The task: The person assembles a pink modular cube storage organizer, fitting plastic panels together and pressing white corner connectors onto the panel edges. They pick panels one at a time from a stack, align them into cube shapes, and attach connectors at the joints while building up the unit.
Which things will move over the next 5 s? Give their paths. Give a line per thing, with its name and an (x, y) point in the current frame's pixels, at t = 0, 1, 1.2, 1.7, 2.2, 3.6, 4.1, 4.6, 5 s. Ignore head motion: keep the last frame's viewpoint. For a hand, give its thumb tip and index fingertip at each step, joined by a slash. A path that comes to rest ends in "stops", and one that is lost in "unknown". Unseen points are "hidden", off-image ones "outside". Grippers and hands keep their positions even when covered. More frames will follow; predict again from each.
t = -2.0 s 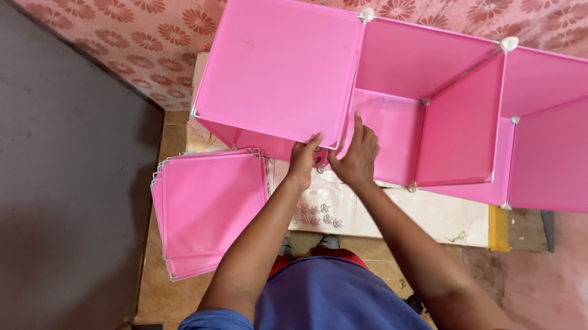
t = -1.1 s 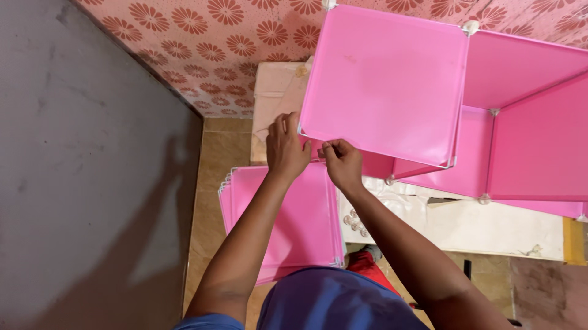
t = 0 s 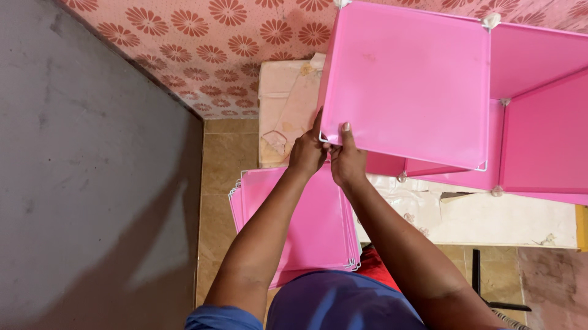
pink square plastic panel: (408, 84) (404, 82) (406, 81) (386, 124) (376, 113) (515, 137) (479, 219) (365, 211) (332, 212)
left hand: (323, 145)/(321, 106) (322, 137)/(320, 98) (323, 136)/(323, 97) (327, 142)/(322, 102) (374, 192)/(375, 173) (432, 189)/(426, 179) (426, 242)/(439, 227) (307, 269)/(306, 259) (280, 246)/(252, 239)
right hand: (347, 123)/(338, 122) (329, 124)/(328, 95) (329, 127)/(329, 100) (338, 153)/(330, 124) (400, 161)/(394, 128) (509, 207)/(514, 203) (475, 239)/(473, 240) (391, 214)/(438, 177) (372, 200)/(413, 161)

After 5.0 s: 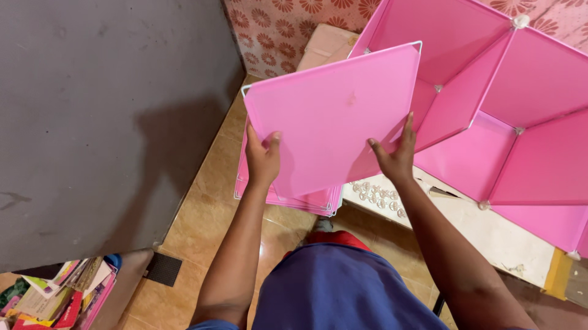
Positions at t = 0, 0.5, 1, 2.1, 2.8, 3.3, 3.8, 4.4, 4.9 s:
pink square plastic panel: (333, 119) (313, 148) (300, 156) (297, 162) (289, 154) (289, 154) (289, 154) (289, 154) hidden
left hand: (279, 132)/(259, 120) (291, 156)/(249, 125) (281, 157)/(260, 121) (287, 182)/(295, 147) (309, 186)/(318, 154) (377, 221)/(394, 190) (471, 244)/(503, 215) (563, 228)/outside outside
right hand: (369, 140)/(416, 111) (341, 169)/(374, 139) (324, 183)/(347, 154) (302, 190)/(309, 155) (318, 190)/(333, 166) (389, 226)/(411, 207) (465, 247)/(500, 236) (549, 227)/outside outside

